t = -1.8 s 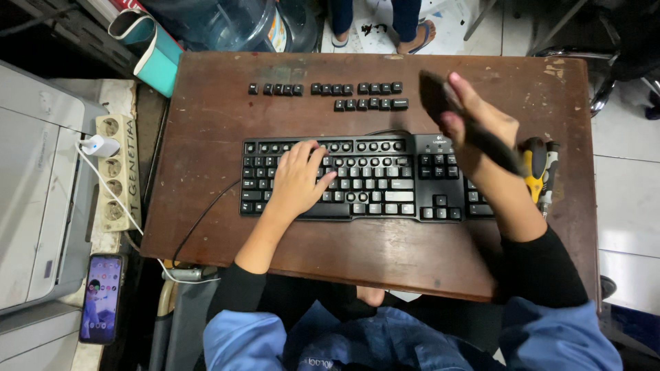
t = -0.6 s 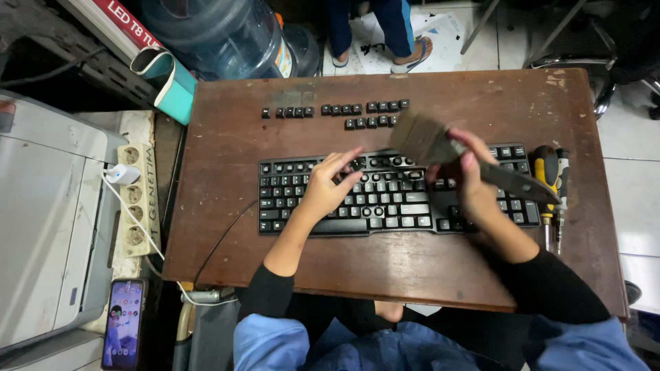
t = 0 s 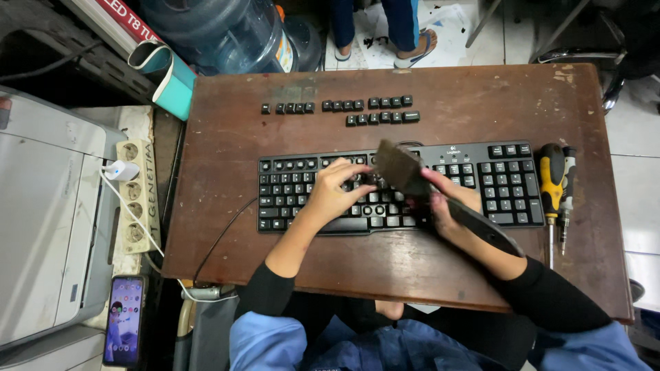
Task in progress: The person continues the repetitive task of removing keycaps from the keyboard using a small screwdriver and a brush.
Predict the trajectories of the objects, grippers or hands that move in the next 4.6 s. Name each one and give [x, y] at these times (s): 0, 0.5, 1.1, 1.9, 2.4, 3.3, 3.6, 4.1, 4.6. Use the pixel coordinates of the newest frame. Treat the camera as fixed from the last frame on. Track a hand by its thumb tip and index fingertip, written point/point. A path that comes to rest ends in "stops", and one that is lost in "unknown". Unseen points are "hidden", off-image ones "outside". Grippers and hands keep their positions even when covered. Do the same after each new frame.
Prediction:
wide paintbrush with dark handle: [438, 194] [431, 207] [498, 174] [494, 179] [493, 181] [496, 182] [495, 184] [494, 183] [479, 188]
black keycap: [369, 177] [364, 169] [339, 133] [331, 125] [335, 122] [341, 119] stops
left hand: [373, 184]/[368, 170] [360, 175]/[362, 166] [343, 146]/[337, 132] [330, 133]/[324, 118] [337, 130]/[335, 117] [341, 128]/[340, 109] [336, 130]/[336, 112] [332, 127]/[329, 104] [329, 186]/[328, 168]
right hand: [432, 201]/[417, 183] [427, 220]/[421, 196] [478, 184]/[471, 158] [494, 179]/[491, 148] [490, 181]/[488, 151] [493, 185]/[491, 154] [488, 184]/[486, 154] [488, 183]/[488, 158] [477, 187]/[473, 163]

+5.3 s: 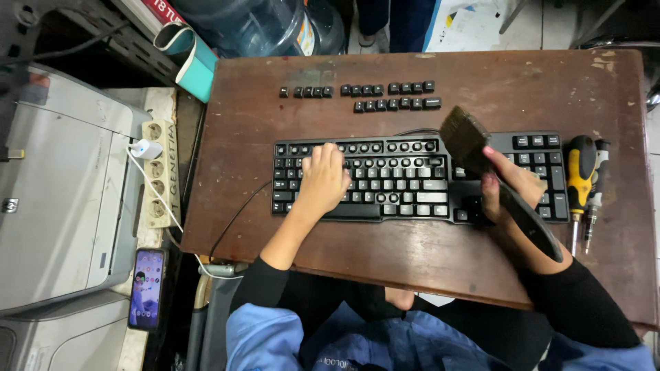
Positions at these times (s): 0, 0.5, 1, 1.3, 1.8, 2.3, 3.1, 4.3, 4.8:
wide paintbrush with dark handle: [494, 177] [469, 171] [439, 197] [418, 207] [449, 205] [459, 203] [473, 190] [529, 166] [532, 165]
black keycap: hidden [367, 139] [376, 148] [377, 153] [379, 162] [396, 156] [393, 103] hidden [382, 76]
left hand: [345, 171]/[340, 161] [360, 140]/[370, 133] [375, 142]/[383, 148] [367, 142]/[383, 151] [374, 155]/[383, 152] [387, 161]/[391, 132] [381, 152]/[384, 142] [379, 82]/[379, 72] [381, 72]/[383, 68]
right hand: [491, 175]/[488, 150] [472, 174]/[460, 144] [437, 205]/[429, 180] [419, 214]/[412, 192] [447, 215]/[444, 190] [455, 215]/[452, 189] [469, 193]/[465, 169] [528, 165]/[531, 134] [530, 164]/[533, 132]

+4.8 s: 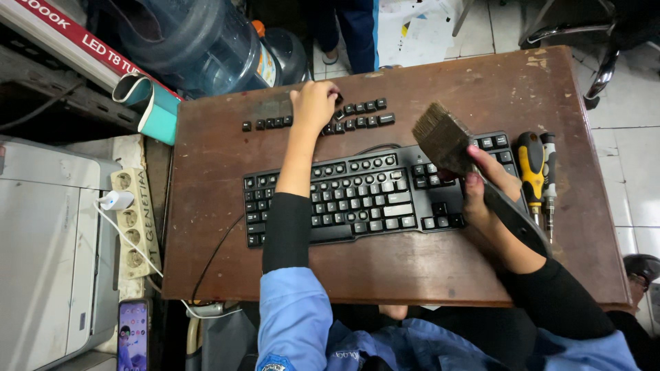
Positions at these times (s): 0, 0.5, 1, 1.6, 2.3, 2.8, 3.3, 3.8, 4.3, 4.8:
wide paintbrush with dark handle: [476, 173] [473, 180] [433, 210] [405, 212] stops
black keycap: [338, 99] [356, 135] [383, 182] [322, 153] [284, 143] [292, 145] [297, 153] stops
black function keycap: [339, 114] [339, 114] [339, 114] [339, 114] hidden hidden [305, 132] [336, 101] stops
left hand: [336, 96]/[337, 91] [353, 138]/[354, 126] [384, 189]/[379, 174] [326, 161]/[319, 147] [288, 150]/[280, 140] [296, 151]/[282, 133] [308, 151]/[281, 129] [297, 150]/[277, 130] [296, 150]/[285, 132] [293, 150]/[287, 135]
right hand: [472, 173]/[471, 143] [473, 186]/[462, 155] [417, 211]/[409, 188] [388, 154]/[378, 141] [339, 107]/[343, 90] [302, 130]/[297, 123] [303, 135]/[297, 129] [338, 97]/[334, 101] [335, 96]/[338, 95] [338, 102]/[334, 96]

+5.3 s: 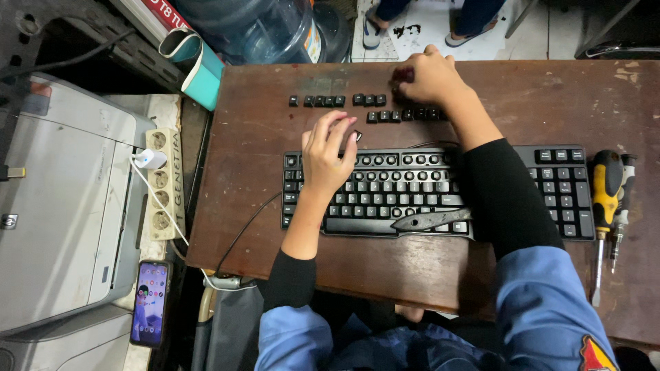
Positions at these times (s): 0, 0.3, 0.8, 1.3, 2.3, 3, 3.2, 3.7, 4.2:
black keycap: [357, 135] [357, 136] [357, 135] [355, 135] [353, 135] [355, 125] [355, 120] stops
left hand: [352, 133]/[353, 121] [351, 134]/[353, 123] [350, 133]/[352, 125] [349, 133]/[352, 126] [365, 138]/[353, 118] [358, 134]/[356, 126] [350, 122]/[353, 118] [363, 129]/[358, 108] [359, 126]/[358, 104]
right hand: [402, 84]/[394, 81] [392, 92]/[410, 83] [398, 93]/[394, 84] [407, 96]/[405, 91] [396, 87]/[391, 73] [397, 82]/[394, 68] [398, 81]/[395, 67] [399, 77]/[397, 65] [405, 68]/[402, 58]

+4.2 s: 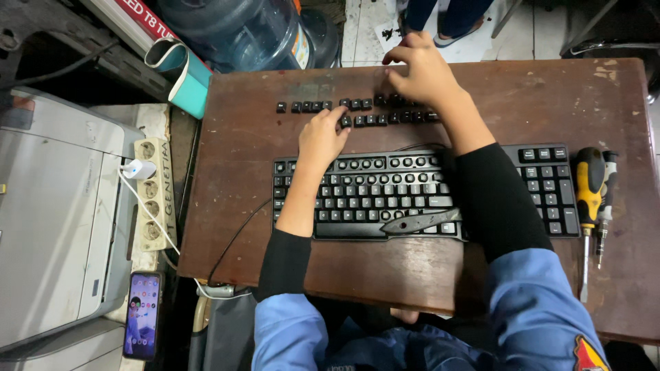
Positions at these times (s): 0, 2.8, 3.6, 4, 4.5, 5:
left hand: [348, 130]/[345, 108] [311, 152]/[312, 147] [320, 184]/[320, 168] [328, 184]/[329, 175] stops
right hand: [390, 72]/[387, 62] [635, 149]/[631, 131] [356, 185]/[349, 175] [348, 179]/[342, 175] stops

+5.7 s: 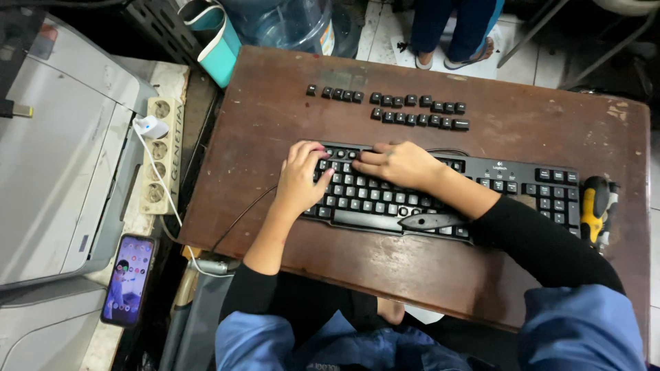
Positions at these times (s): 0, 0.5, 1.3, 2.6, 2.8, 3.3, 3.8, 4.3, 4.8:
right hand: [368, 167]/[363, 166] [368, 167]/[360, 170] [368, 170]/[362, 173] [362, 169]/[358, 171] [362, 170]/[360, 171] [367, 164]/[361, 169] [367, 168]/[360, 168] [363, 167]/[357, 166] [372, 154]/[371, 150]

